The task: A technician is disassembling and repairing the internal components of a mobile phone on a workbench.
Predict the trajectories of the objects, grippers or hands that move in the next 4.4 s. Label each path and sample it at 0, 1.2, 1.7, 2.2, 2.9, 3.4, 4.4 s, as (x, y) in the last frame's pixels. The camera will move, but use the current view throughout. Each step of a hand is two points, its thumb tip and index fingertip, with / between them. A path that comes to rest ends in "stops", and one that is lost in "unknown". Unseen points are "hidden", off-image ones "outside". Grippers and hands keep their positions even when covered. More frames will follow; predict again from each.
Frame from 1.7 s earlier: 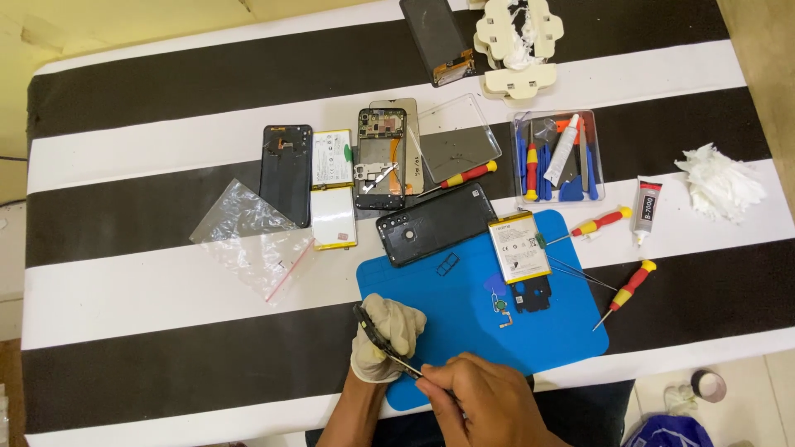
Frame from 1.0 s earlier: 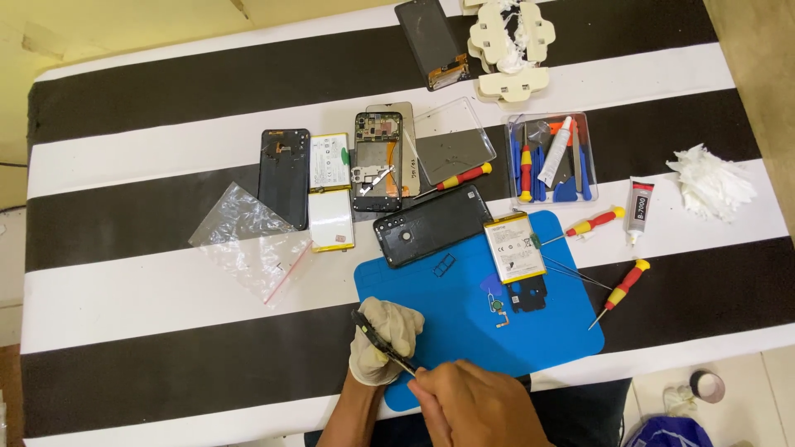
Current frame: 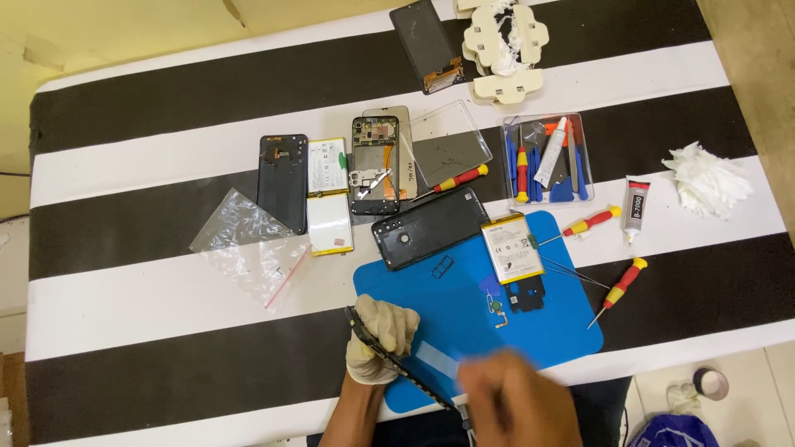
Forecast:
opened phone chassis with copper flex cable: (397, 363) (399, 358) (390, 343) (385, 339) (384, 332) (384, 326) (397, 327)
left hand: (372, 338)/(375, 326) (365, 339)/(372, 327) (369, 338)/(374, 327) (373, 335)/(375, 324) (378, 333)/(378, 321) (383, 329)/(379, 318) (391, 317)/(386, 305)
right hand: (460, 369)/(463, 373) (444, 301)/(444, 298) (411, 346)/(416, 348) (405, 353)/(413, 358) (394, 359)/(408, 361) (398, 355)/(410, 354) (414, 322)/(421, 326)

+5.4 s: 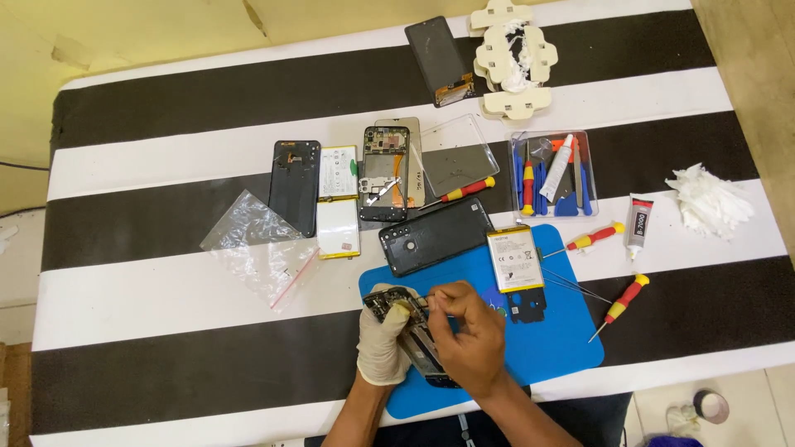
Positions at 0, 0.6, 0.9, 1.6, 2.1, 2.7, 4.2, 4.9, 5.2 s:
opened phone chassis with copper flex cable: (415, 337) (422, 323) (424, 322) (423, 330) stops
left hand: (403, 305)/(398, 296) (393, 292)/(413, 267) (401, 292)/(413, 266) (413, 293)/(412, 281) stops
right hand: (431, 302)/(436, 309) (445, 272)/(447, 270) (447, 271)/(451, 264) (445, 282)/(451, 292) (444, 282)/(450, 294) (444, 281)/(450, 291) (452, 288)/(449, 286) (443, 286)/(442, 290) (443, 285)/(442, 288)

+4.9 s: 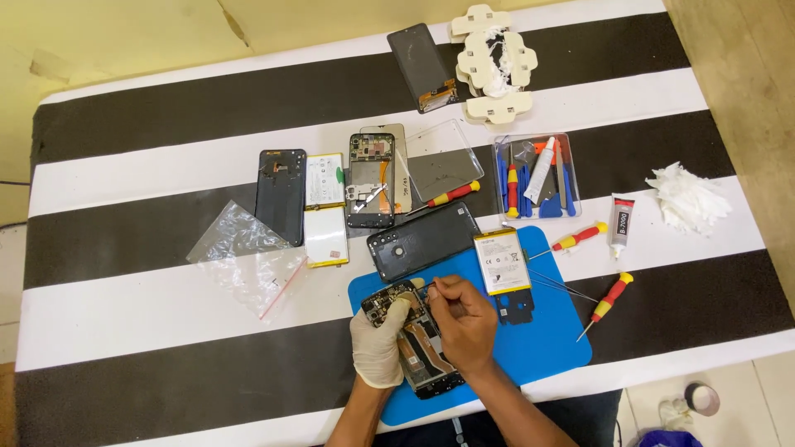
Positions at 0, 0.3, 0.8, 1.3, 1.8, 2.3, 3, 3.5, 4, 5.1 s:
left hand: (403, 300)/(401, 293) (404, 300)/(404, 290) (403, 299)/(406, 287) (405, 301)/(404, 294) (407, 301)/(406, 296) (409, 298)/(410, 294) (409, 297)/(411, 292) (409, 298)/(411, 291) (410, 296)/(413, 293) (367, 311)/(381, 294)
right hand: (431, 293)/(430, 297) (431, 292)/(430, 295) (438, 288)/(440, 295) (436, 290)/(437, 298) (442, 290)/(442, 291) (444, 288)/(446, 290) (448, 290)/(449, 291) (448, 289)/(450, 292) (449, 288)/(450, 291) (455, 327)/(456, 307)

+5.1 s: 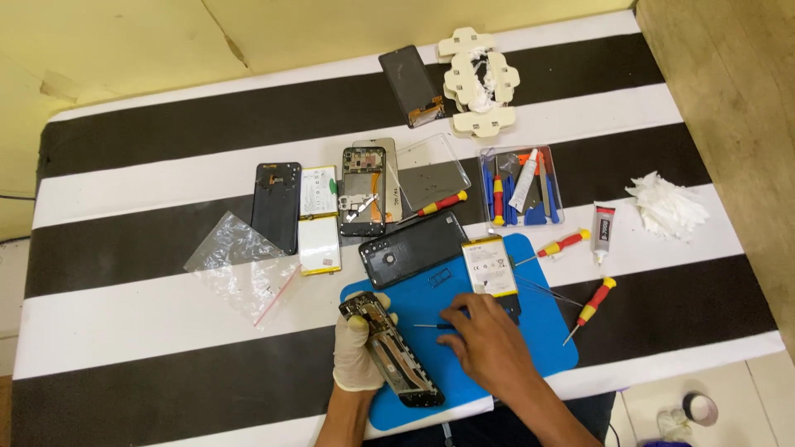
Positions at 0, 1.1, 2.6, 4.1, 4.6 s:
opened phone chassis with copper flex cable: (393, 351) (385, 373) (360, 358) (389, 325) (386, 326)
small black screwdriver: (442, 327) (415, 369) (379, 376) (431, 310) (440, 296)
left hand: (356, 314)/(371, 298) (352, 350)/(375, 343) (345, 341)/(363, 333) (367, 295)/(379, 272) (355, 300)/(365, 275)
right hand: (443, 330)/(443, 310) (411, 378)/(412, 366) (375, 389)/(384, 395) (427, 316)/(422, 304) (488, 283)/(481, 254)

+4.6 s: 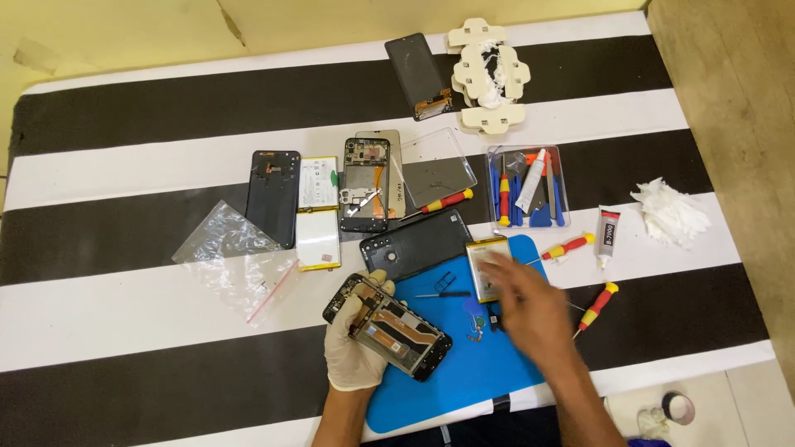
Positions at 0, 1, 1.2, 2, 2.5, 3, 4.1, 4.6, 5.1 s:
opened phone chassis with copper flex cable: (388, 327) (393, 327) (393, 326) (398, 329) (404, 336) stops
red and yellow screwdriver: (595, 310) (595, 310) (595, 310) (594, 315) (470, 331) (435, 317) (435, 317) (429, 323) (429, 322)
left hand: (357, 299)/(367, 273) (363, 299)/(376, 272) (362, 297)/(376, 272) (373, 295)/(386, 271) (392, 300)/(405, 278) (398, 300)/(407, 277) (397, 300)/(404, 276) (397, 299)/(406, 277) (395, 299)/(400, 281)
right hand: (495, 286)/(489, 257) (600, 259)/(611, 261) (567, 232)/(598, 232) (595, 285)/(617, 281) (464, 336)/(478, 312) (446, 321)/(468, 305) (443, 320)/(458, 308) (433, 321)/(450, 319) (444, 321)/(447, 315)

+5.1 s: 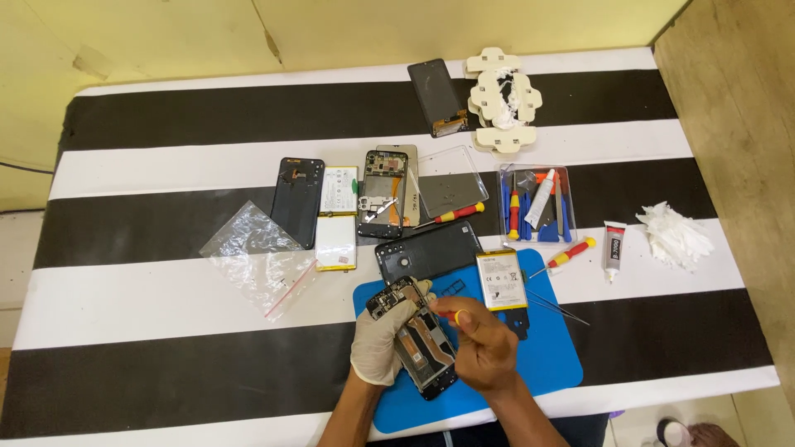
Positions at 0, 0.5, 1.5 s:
red and yellow screwdriver: (447, 310) (448, 306) (599, 294)
left hand: (409, 301)/(414, 285) (412, 301)/(419, 283) (404, 306)/(380, 288)
right hand: (456, 322)/(461, 313) (461, 313)/(463, 303) (612, 306)/(637, 300)

